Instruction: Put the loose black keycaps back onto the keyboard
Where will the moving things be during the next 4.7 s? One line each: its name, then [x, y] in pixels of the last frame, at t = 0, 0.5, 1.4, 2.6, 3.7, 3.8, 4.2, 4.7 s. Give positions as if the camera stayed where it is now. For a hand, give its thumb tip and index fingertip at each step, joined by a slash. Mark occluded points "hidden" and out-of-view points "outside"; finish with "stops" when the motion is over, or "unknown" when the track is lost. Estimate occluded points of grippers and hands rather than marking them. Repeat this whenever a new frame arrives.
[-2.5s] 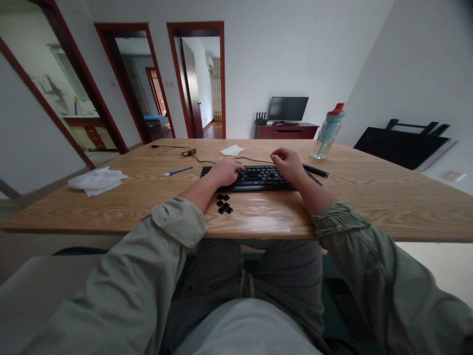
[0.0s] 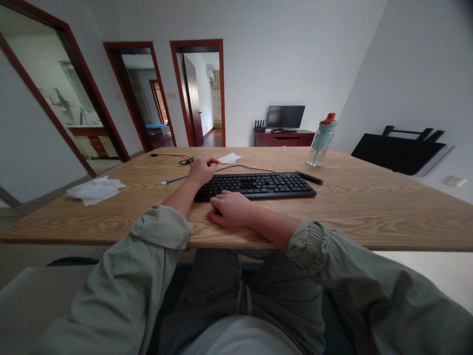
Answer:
black keycap: [274, 216] [274, 216] [274, 216] [274, 216] [274, 216] [274, 216] [258, 191] [243, 166]
left hand: [214, 165]/[218, 165] [216, 166]/[220, 166] [218, 167]/[223, 168] [229, 177]/[233, 178] [255, 194]/[258, 193] [266, 204]/[266, 203] [266, 185]/[269, 185] [243, 166]/[244, 165]
right hand: [209, 215]/[217, 211] [213, 208]/[220, 202] [228, 202]/[230, 204] [244, 175]/[239, 180] [264, 160]/[258, 156] [264, 159]/[259, 155] [278, 154]/[275, 150] [250, 172]/[248, 166]

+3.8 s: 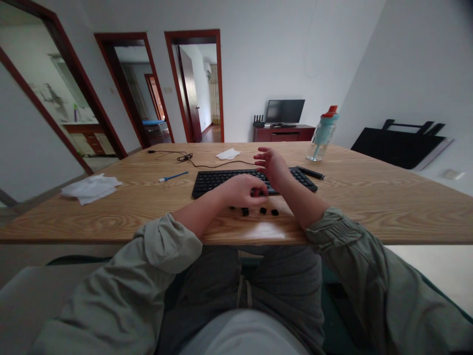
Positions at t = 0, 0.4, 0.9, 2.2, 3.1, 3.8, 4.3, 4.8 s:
black keycap: [274, 212] [258, 186] [242, 161] [247, 167] [251, 174] [251, 160] stops
left hand: [266, 200]/[265, 199] [266, 180]/[269, 180] [242, 161]/[243, 160] [247, 170]/[247, 170] [252, 176]/[254, 175] [251, 159]/[249, 160] stops
right hand: [263, 154]/[259, 150] [278, 148]/[275, 144] [249, 168]/[247, 161] [249, 170]/[249, 173] [266, 157]/[264, 158] [253, 164]/[254, 162] stops

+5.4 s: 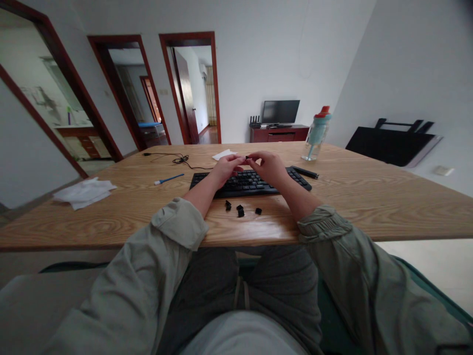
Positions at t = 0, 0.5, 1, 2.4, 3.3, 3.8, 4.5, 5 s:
black keycap: [247, 158] [248, 161] [250, 157] [261, 166] [256, 164] [254, 159] [253, 164] [247, 176]
left hand: [247, 158]/[247, 161] [250, 161]/[246, 161] [251, 161]/[248, 157] [258, 174]/[263, 164] [257, 171]/[261, 161] [251, 164]/[251, 156] [253, 168]/[252, 164] [246, 178]/[249, 175]
right hand: [249, 161]/[247, 158] [249, 165]/[251, 162] [250, 162]/[251, 159] [264, 167]/[257, 165] [258, 167]/[256, 167] [255, 162]/[259, 165] [255, 168]/[258, 169] [269, 149]/[265, 153]

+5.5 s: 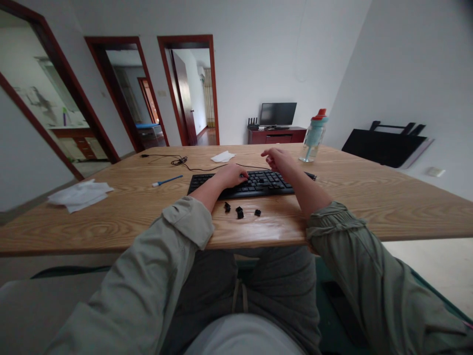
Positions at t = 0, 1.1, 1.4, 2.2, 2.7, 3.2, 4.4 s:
black keycap: [262, 180] [262, 180] [262, 180] hidden hidden hidden [247, 167]
left hand: [245, 179]/[248, 179] [244, 179]/[248, 180] [241, 181]/[247, 181] [236, 180]/[248, 177] [228, 167]/[237, 166] [242, 176]/[247, 171] [248, 172]/[249, 166]
right hand: [265, 153]/[262, 156] [263, 157]/[261, 161] [261, 160]/[259, 165] [261, 177]/[264, 178] [260, 182]/[262, 182] [251, 174]/[253, 178] [250, 167]/[247, 171]

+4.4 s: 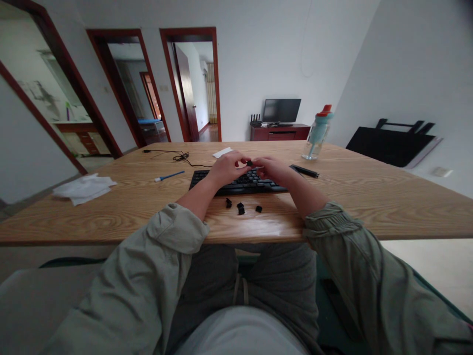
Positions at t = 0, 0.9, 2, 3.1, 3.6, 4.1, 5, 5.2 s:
black keycap: [249, 163] [248, 164] [240, 170] [242, 174] [242, 174] hidden hidden hidden
left hand: [250, 168]/[251, 162] [250, 169]/[248, 163] [240, 172]/[241, 171] [243, 175]/[244, 174] [243, 176]/[244, 176] [241, 179]/[245, 177] [242, 178]/[246, 173] [243, 176]/[245, 173]

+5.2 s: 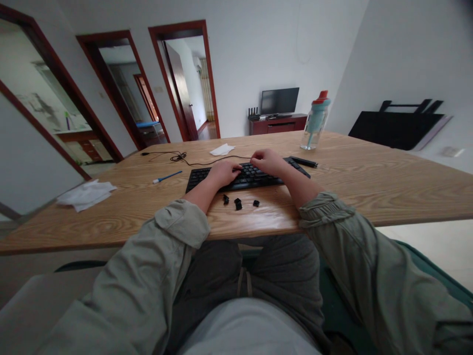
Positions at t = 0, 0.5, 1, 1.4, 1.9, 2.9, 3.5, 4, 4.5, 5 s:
black keycap: hidden [239, 170] [240, 158] [241, 158] [244, 158] [240, 170] hidden hidden hidden hidden
left hand: [240, 171]/[242, 169] [239, 171]/[240, 169] [241, 160]/[240, 158] [241, 160]/[241, 158] [244, 162]/[244, 157] [240, 172]/[241, 171] [238, 172]/[241, 171] [238, 174]/[243, 172] [230, 202]/[229, 192] [228, 181]/[230, 176]
right hand: [252, 161]/[252, 165] [252, 164]/[251, 166] [243, 158]/[243, 164] [243, 157]/[244, 163] [247, 160]/[251, 163] [248, 155]/[246, 159] [256, 153]/[250, 157] [254, 154]/[249, 157] [253, 158]/[249, 160] [251, 161]/[248, 165]

